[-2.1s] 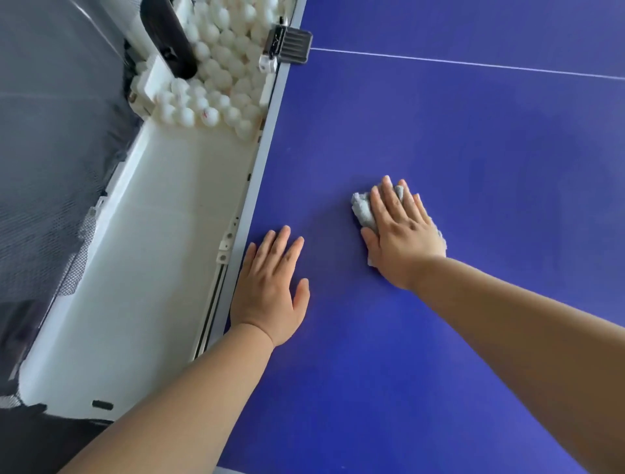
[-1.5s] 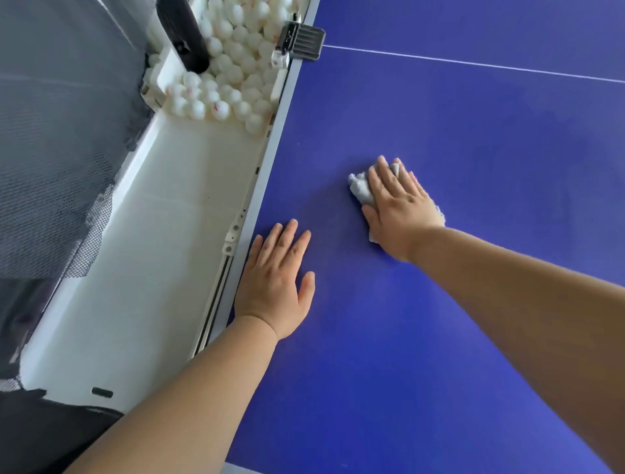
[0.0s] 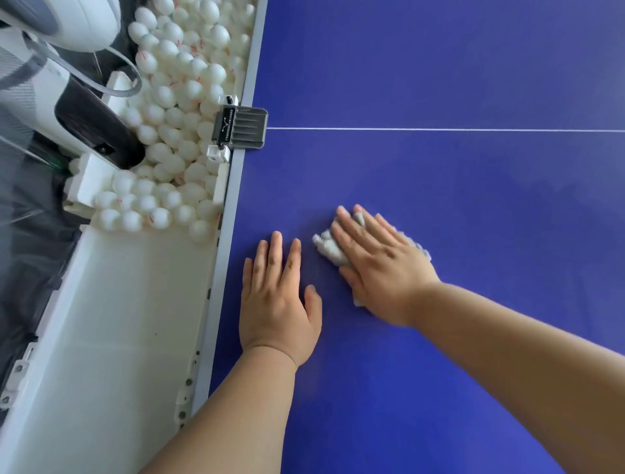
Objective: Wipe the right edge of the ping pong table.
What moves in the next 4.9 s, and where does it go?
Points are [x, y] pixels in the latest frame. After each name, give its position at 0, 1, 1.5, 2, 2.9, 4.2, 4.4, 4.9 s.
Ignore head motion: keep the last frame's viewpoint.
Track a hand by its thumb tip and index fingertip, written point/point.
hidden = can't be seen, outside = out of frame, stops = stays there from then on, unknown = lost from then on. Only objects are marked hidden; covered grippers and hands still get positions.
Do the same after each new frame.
gray cleaning cloth: [365, 250] [315, 198] [279, 230] [265, 249] [270, 265] [298, 358] [288, 469] [236, 457]
left hand: [306, 285]/[292, 242] [310, 286]/[293, 244] [277, 348]/[254, 296] [276, 349]/[252, 297] outside/[243, 448] outside/[229, 462] outside outside
right hand: [342, 262]/[338, 223] [290, 206]/[279, 179] [254, 249]/[243, 216] [244, 267]/[227, 236] [255, 279]/[239, 245] [267, 383]/[261, 331] outside/[254, 440] outside/[193, 431]

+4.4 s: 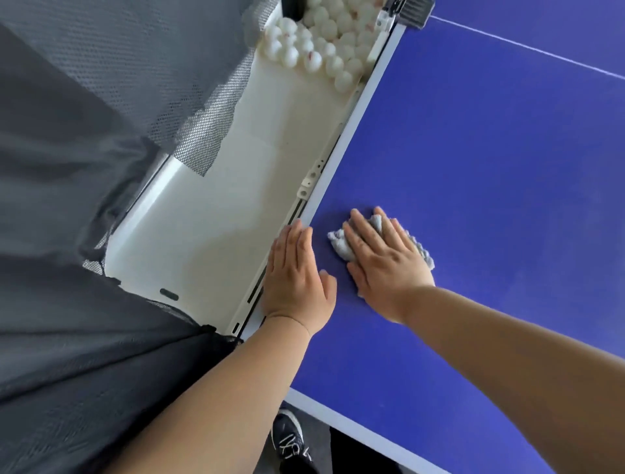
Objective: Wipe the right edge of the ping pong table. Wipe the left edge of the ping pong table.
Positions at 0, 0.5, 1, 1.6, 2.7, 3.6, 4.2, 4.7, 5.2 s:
gray cleaning cloth: [377, 246] [339, 229] [379, 254] [362, 303] outside outside hidden hidden outside
left hand: [321, 273]/[305, 232] [294, 338]/[277, 287] [295, 338]/[272, 285] [273, 348]/[258, 294] outside/[270, 442] outside unknown
right hand: [352, 263]/[351, 227] [309, 242]/[310, 204] [351, 259]/[361, 225] [333, 310]/[354, 268] outside unknown

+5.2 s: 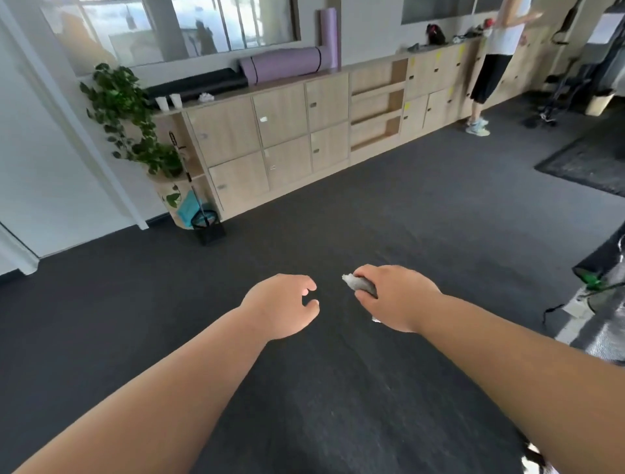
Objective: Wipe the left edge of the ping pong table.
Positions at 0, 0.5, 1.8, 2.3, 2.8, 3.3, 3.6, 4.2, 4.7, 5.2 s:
gray cleaning cloth: [361, 286] [376, 208] [522, 147] [562, 127] [623, 125] outside outside outside outside outside
left hand: [315, 297]/[315, 285] [355, 206]/[353, 200] [502, 144]/[502, 145] [541, 119]/[543, 122] [600, 111]/[602, 114] outside outside outside outside outside
right hand: [358, 288]/[356, 282] [372, 208]/[373, 207] [518, 145]/[520, 147] [559, 125]/[562, 128] [619, 123]/[622, 127] outside outside outside outside outside

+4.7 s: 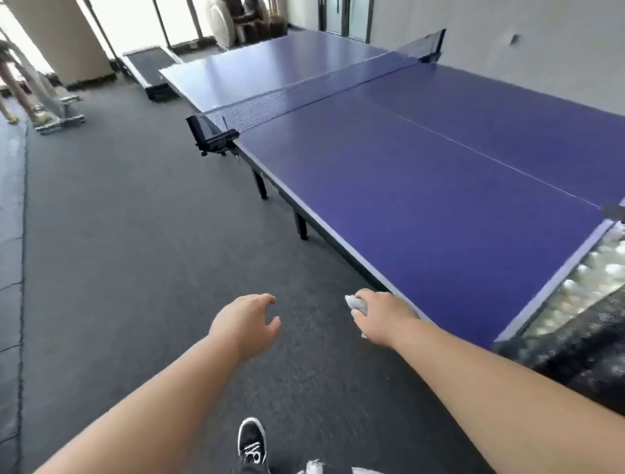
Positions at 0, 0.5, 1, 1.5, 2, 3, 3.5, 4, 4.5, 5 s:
gray cleaning cloth: [358, 306] [409, 327] [436, 371] [462, 367] [433, 351] [463, 360] [456, 351] [451, 351] [415, 314] [393, 297]
left hand: [277, 315]/[274, 299] [337, 266]/[348, 254] [400, 311]/[414, 310] [426, 300]/[446, 305] [430, 311]/[455, 323] [428, 310]/[456, 324] [428, 308]/[457, 323] [429, 305]/[458, 323] [394, 273]/[415, 287] [391, 268]/[413, 284]
right hand: [355, 307]/[356, 299] [404, 323]/[412, 320] [432, 369]/[438, 372] [451, 363]/[466, 372] [456, 373]/[446, 381] [470, 356]/[472, 388] [462, 348]/[470, 371] [449, 351]/[453, 374] [419, 311]/[420, 337] [398, 295]/[401, 319]

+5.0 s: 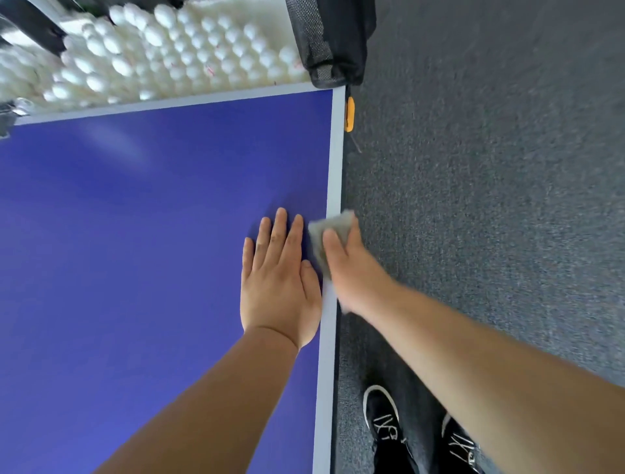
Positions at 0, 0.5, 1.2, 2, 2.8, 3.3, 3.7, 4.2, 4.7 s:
gray cleaning cloth: [331, 239] [330, 251] [328, 201] [326, 288] [325, 283] [325, 311] [330, 370] [324, 397] [327, 370]
left hand: [301, 262]/[294, 217] [306, 260]/[294, 220] [300, 265]/[289, 219] [292, 369]/[273, 308] [288, 377]/[272, 310] [283, 379]/[267, 312] [271, 379]/[261, 318] outside/[277, 425] outside/[263, 423]
right hand: [326, 228]/[350, 206] [324, 242]/[349, 217] [320, 197]/[354, 164] [313, 295]/[349, 249] [312, 286]/[350, 244] [313, 312]/[348, 267] [314, 378]/[346, 329] [310, 408]/[347, 355] [316, 380]/[350, 333]

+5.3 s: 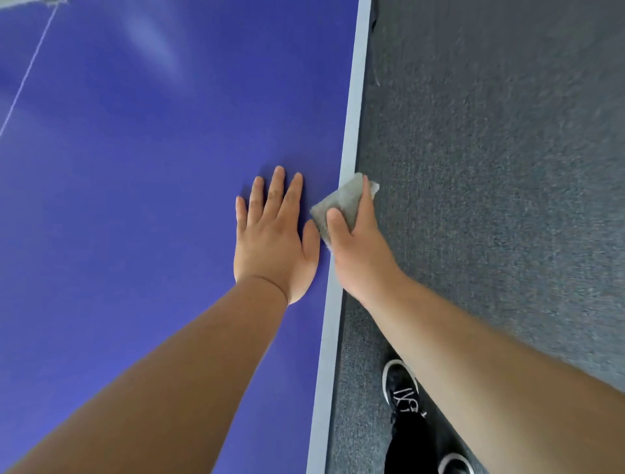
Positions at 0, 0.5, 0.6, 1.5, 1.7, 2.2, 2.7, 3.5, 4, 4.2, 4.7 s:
gray cleaning cloth: [343, 205] [344, 192] [343, 234] [339, 226] [331, 329] [331, 335] [330, 337] [326, 324] [323, 339] [329, 315] [321, 341]
left hand: [305, 221]/[292, 175] [301, 220]/[291, 177] [299, 221]/[290, 178] [284, 325]/[275, 275] [282, 324]/[274, 273] [276, 326]/[273, 272] [272, 330]/[271, 274] [261, 465]/[255, 391] [264, 464]/[253, 396] [266, 465]/[253, 397] [263, 471]/[251, 397]
right hand: [332, 207]/[364, 174] [335, 195]/[365, 164] [330, 237]/[361, 200] [328, 228]/[363, 197] [317, 336]/[349, 287] [318, 344]/[353, 291] [321, 346]/[351, 294] [314, 331]/[347, 279] [310, 347]/[352, 295] [319, 324]/[354, 278] [303, 350]/[345, 302]

